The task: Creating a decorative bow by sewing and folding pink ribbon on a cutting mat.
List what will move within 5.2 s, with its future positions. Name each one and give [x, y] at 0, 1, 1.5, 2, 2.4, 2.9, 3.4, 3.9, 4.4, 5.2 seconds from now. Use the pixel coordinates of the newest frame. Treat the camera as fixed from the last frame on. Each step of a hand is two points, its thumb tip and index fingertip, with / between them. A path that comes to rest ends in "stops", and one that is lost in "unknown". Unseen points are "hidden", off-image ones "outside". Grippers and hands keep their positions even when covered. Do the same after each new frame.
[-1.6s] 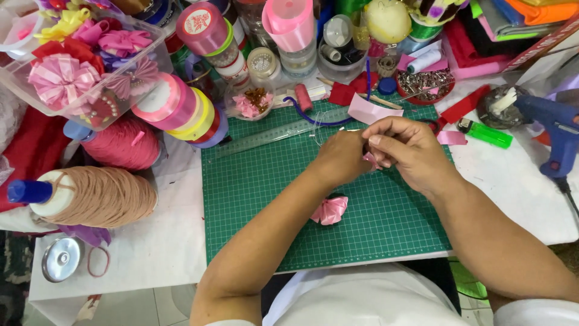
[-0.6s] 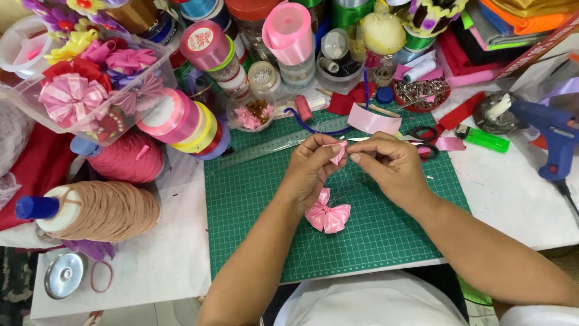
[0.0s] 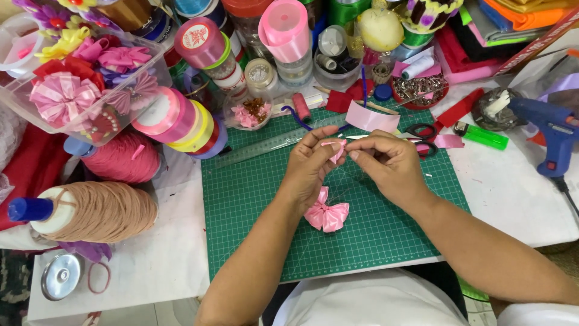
pink ribbon flower bow: [326, 212] [326, 212] [326, 212] [326, 212] [346, 201] [342, 174] [342, 169] [345, 166] [342, 149] [338, 148]
small folded pink ribbon petal: [335, 150] [338, 151] [340, 155] [343, 165] [333, 175] hidden hidden hidden hidden hidden
sewing needle with white thread: [346, 151] [348, 151] [349, 154] [351, 138] [406, 107] [412, 104] [392, 115] [400, 109] [404, 128] hidden
left hand: [340, 146]/[337, 130] [344, 149]/[337, 126] [347, 158]/[330, 118] [348, 171]/[337, 120] [336, 182]/[351, 144] [333, 174]/[339, 157] [346, 166]/[342, 144] [352, 182]/[350, 147] [336, 175]/[357, 148] [347, 175]/[338, 131]
right hand: [350, 153]/[347, 146] [353, 152]/[350, 149] [351, 149]/[348, 146] [366, 138]/[361, 147] [414, 104]/[415, 112] [420, 101]/[420, 109] [397, 115]/[396, 118] [405, 107]/[408, 114] [408, 127]/[407, 133] [366, 166]/[360, 147]

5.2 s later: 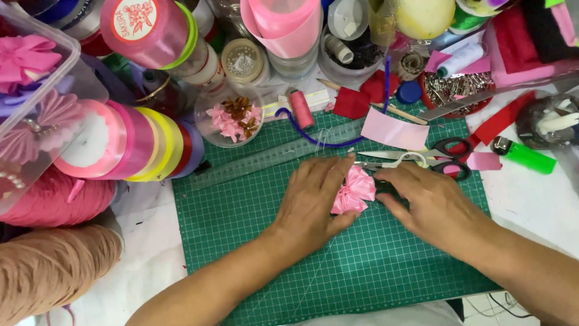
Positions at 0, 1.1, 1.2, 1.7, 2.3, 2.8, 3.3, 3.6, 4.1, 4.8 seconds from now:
left hand: [358, 212]/[350, 160] [348, 204]/[341, 195] [348, 206]/[340, 196] [353, 208]/[354, 183] [353, 206]/[348, 191] stops
right hand: [381, 198]/[375, 174] [374, 187]/[371, 169] [370, 191]/[364, 171] [363, 185]/[355, 178] [399, 186]/[380, 168] [364, 227]/[363, 213] [386, 202]/[372, 200] [420, 176]/[404, 172] [445, 214]/[414, 166] [462, 186]/[450, 181]

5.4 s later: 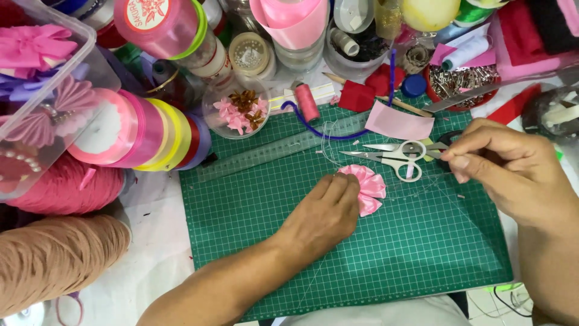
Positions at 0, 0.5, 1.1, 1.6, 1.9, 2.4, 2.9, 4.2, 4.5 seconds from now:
pink ribbon flower bow: [362, 189] [361, 189] [358, 188] [362, 188] [362, 189] [359, 193] [356, 194] [361, 202] [359, 204]
left hand: [342, 195]/[349, 190] [359, 197]/[348, 182] [367, 211]/[331, 165] [369, 215]/[337, 179] [361, 205]/[352, 167] [355, 200]/[351, 162] [352, 202]/[344, 160] [365, 212]/[352, 163] [365, 211]/[350, 162]
right hand: [455, 161]/[445, 156] [442, 162]/[434, 160] [425, 172]/[412, 172] [388, 198]/[386, 180] [393, 193]/[392, 183] [385, 200]/[385, 192] [388, 201]/[387, 192] [376, 199]/[376, 202] [374, 199]/[374, 199]

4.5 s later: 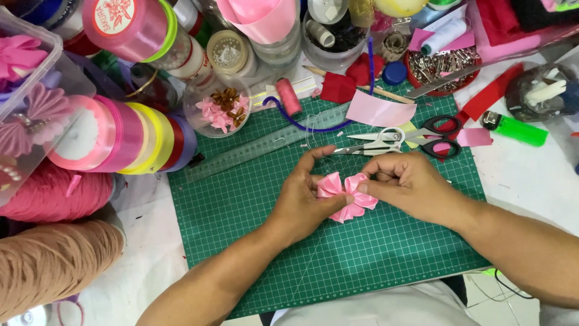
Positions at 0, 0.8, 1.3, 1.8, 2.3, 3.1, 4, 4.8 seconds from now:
pink ribbon flower bow: [346, 196] [341, 192] [348, 200] [351, 200] [349, 205] [348, 207] [360, 183] [353, 188]
left hand: [352, 202]/[336, 154] [344, 195]/[329, 139] [349, 205]/[340, 155] [350, 196]/[349, 178] [342, 200]/[345, 168] [348, 207]/[343, 156] [361, 204]/[337, 149] [355, 193]/[317, 143]
right hand: [360, 190]/[360, 190] [372, 207]/[375, 208] [367, 201]/[360, 186] [367, 194]/[363, 198] [366, 192]/[366, 201] [365, 202]/[358, 191] [370, 163]/[369, 166] [362, 176]/[363, 174]

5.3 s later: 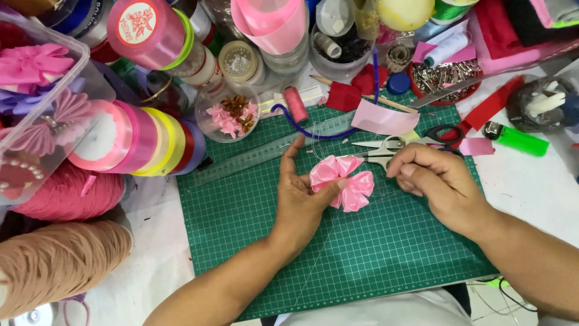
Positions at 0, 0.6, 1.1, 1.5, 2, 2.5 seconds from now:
pink ribbon flower bow: [342, 182] [326, 167] [333, 171] [335, 183] [343, 224] [343, 227]
sewing needle with white thread: hidden hidden hidden [365, 205] [360, 239] [361, 240]
left hand: [343, 182]/[305, 138] [327, 166]/[290, 130] [334, 170]/[300, 134] [338, 185]/[298, 149] [345, 224]/[296, 188] [346, 228]/[293, 194]
right hand: [404, 167]/[391, 177] [404, 221]/[387, 229] [391, 214]/[369, 220] [376, 211]/[364, 204] [367, 243]/[363, 243] [367, 241]/[362, 242]

